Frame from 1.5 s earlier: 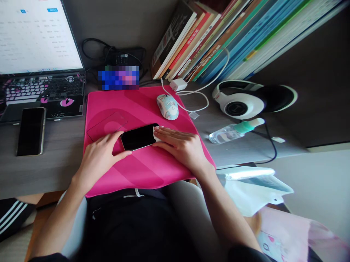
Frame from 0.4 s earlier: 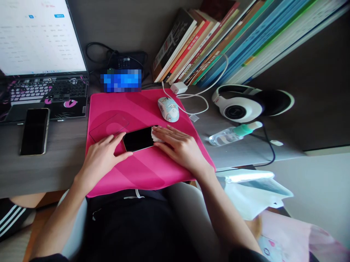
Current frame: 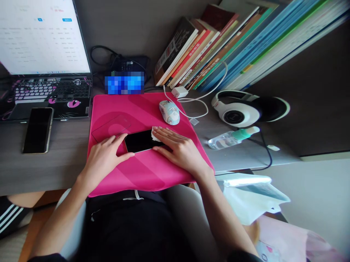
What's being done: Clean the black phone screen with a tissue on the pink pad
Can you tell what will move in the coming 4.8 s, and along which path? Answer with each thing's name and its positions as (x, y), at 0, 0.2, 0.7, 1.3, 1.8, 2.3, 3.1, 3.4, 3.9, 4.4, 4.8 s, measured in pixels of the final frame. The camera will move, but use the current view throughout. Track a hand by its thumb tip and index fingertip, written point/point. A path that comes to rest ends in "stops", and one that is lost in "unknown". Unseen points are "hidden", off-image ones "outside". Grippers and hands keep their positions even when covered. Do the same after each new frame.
white tissue: (155, 135) (156, 138) (149, 137) (147, 146) (137, 140) (128, 145) (147, 146) (152, 140) stops
right hand: (155, 147)/(150, 131) (157, 147)/(150, 138) (150, 152)/(143, 135) (150, 159)/(140, 146) (138, 158)/(129, 140) (131, 156)/(122, 146) (153, 153)/(142, 147) (155, 149)/(146, 140) (153, 148)/(144, 140) stops

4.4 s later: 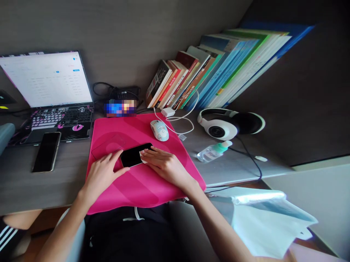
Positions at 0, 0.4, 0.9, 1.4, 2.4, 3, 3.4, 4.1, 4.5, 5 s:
white tissue: (143, 156) (143, 156) (142, 156) (143, 156) (143, 157) (143, 157) (149, 157) (151, 150) (154, 157) (151, 153)
right hand: (146, 162)/(137, 159) (147, 162)/(138, 159) (146, 164)/(137, 158) (146, 163)/(136, 158) (147, 163)/(137, 157) (147, 163)/(138, 158) (153, 163)/(143, 161) (153, 160)/(146, 149) (162, 161)/(149, 158) (153, 160)/(146, 151)

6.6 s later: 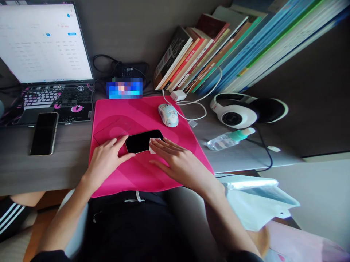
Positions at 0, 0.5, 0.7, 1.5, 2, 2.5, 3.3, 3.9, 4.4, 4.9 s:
white tissue: (153, 146) (143, 138) (147, 144) (134, 145) (127, 145) (134, 151) (159, 139) (159, 137) (159, 142) (157, 140)
right hand: (152, 160)/(147, 145) (141, 153)/(140, 135) (145, 158)/(142, 144) (131, 164)/(128, 145) (126, 161)/(120, 145) (138, 164)/(127, 152) (162, 146)/(154, 138) (158, 148)/(154, 136) (158, 148)/(156, 145) (157, 150)/(153, 138)

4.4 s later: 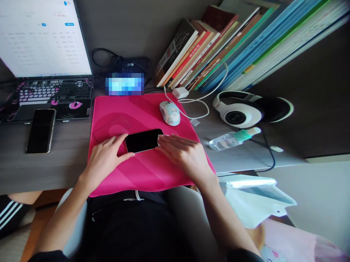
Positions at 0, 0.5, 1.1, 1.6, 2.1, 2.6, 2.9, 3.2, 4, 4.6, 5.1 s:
right hand: (159, 147)/(156, 144) (158, 149)/(154, 137) stops

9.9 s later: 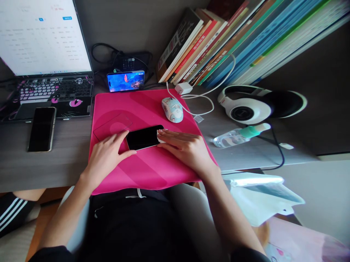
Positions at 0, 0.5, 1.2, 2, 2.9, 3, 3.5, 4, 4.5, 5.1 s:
white tissue: (160, 136) (160, 135) (160, 136) (161, 136) (161, 136) (160, 136) (167, 145) (155, 130) (149, 133) (140, 136)
right hand: (161, 143)/(155, 138) (161, 143)/(155, 138) (161, 143)/(156, 138) (161, 143)/(156, 138) (162, 143)/(154, 138) (162, 143)/(154, 138) (167, 154)/(160, 145) (154, 148)/(151, 127) (148, 148)/(144, 129) (139, 153)/(136, 133)

